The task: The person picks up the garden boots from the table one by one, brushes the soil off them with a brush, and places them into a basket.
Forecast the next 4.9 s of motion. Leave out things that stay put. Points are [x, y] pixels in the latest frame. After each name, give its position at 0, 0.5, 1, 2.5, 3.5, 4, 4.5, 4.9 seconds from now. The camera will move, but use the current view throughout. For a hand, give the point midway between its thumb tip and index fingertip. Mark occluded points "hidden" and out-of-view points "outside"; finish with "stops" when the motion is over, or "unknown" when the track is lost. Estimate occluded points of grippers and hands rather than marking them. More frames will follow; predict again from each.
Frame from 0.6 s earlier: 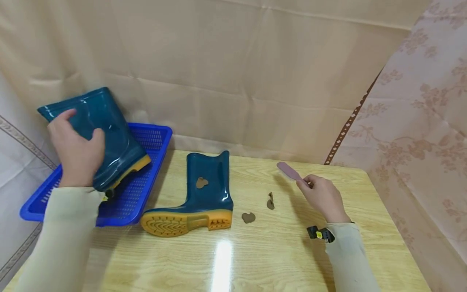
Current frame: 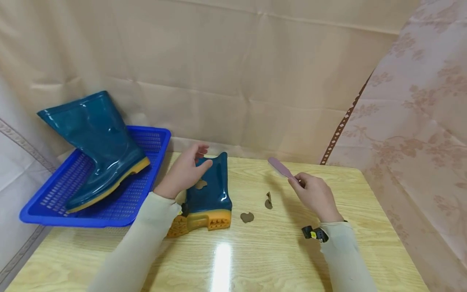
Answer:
teal rubber boot with yellow sole: [204, 200] [204, 200] [204, 200] [203, 199] [210, 184] [227, 171] [232, 168] [232, 171]
mauve hand brush: [284, 170] [280, 170] [279, 172] [277, 178] [278, 180] [278, 175] [284, 166] [271, 168]
brown soil clump: [201, 185] [201, 185] [201, 185] [201, 185] [205, 171] [226, 161] [231, 165] [231, 168]
left hand: [211, 153] [214, 158] [214, 162] [194, 180] [201, 160] [221, 151] [227, 157] [225, 161]
right hand: [291, 181] [288, 182] [288, 184] [286, 189] [286, 190] [286, 185] [293, 177] [279, 177]

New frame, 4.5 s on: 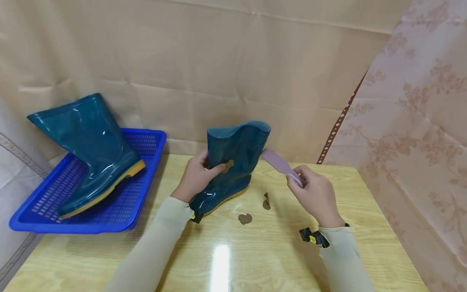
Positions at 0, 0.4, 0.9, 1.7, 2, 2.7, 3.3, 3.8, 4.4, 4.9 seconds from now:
mauve hand brush: [282, 165] [269, 168] [263, 163] [258, 164] [257, 165] [254, 164] [251, 163] [246, 172] stops
left hand: [225, 158] [223, 162] [217, 161] [216, 162] [219, 165] [217, 163] [217, 162] stops
right hand: [291, 177] [277, 177] [271, 168] [267, 171] [266, 172] [264, 172] [262, 173] [256, 179] stops

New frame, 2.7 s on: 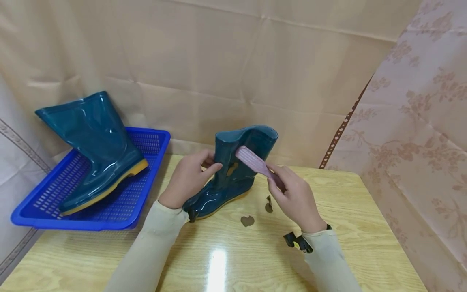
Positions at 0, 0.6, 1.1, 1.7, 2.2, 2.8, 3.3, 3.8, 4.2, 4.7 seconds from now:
mauve hand brush: [258, 165] [255, 164] [250, 172] stops
right hand: [268, 173] [266, 174] [260, 180] stops

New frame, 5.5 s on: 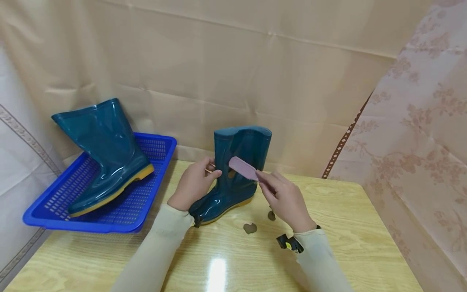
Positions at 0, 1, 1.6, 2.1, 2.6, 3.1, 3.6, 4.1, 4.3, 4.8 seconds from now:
mauve hand brush: [250, 172] [253, 177] [254, 182] [256, 184] [251, 180] [254, 182] [251, 181] [251, 187] [254, 188] [258, 187]
brown soil clump: [232, 174] [233, 178] hidden hidden hidden hidden hidden [241, 173] [241, 174] [246, 175]
right hand: [258, 179] [262, 185] [262, 187] [267, 188] [261, 186] [264, 187] [261, 187] [262, 191] [264, 192] [267, 191]

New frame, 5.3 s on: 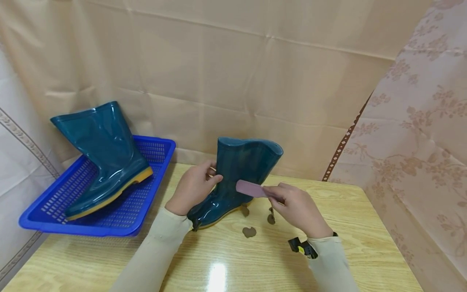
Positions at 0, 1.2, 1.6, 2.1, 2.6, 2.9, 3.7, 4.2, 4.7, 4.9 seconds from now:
mauve hand brush: [258, 191] [257, 185] [259, 185] [259, 177] [258, 179] [257, 191] [254, 174] [252, 192] [250, 177] [248, 183]
right hand: [266, 194] [265, 190] [267, 190] [268, 183] [266, 186] [265, 194] [266, 182] [261, 194] [262, 185] [258, 189]

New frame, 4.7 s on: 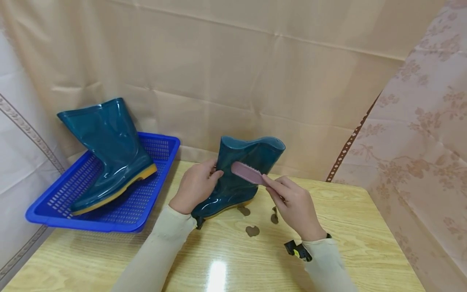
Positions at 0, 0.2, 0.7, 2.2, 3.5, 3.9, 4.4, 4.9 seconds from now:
teal rubber boot with yellow sole: [239, 178] [238, 178] [237, 178] [238, 176] [230, 174] [222, 169] [226, 184] [213, 174]
mauve hand brush: [255, 176] [252, 182] [257, 181] [258, 184] [261, 188] [262, 188] [263, 183] [265, 182]
left hand: [223, 171] [223, 171] [223, 172] [225, 169] [216, 165] [213, 164] [227, 171] [204, 157]
right hand: [266, 184] [262, 188] [268, 187] [269, 190] [270, 194] [271, 192] [272, 188] [273, 186]

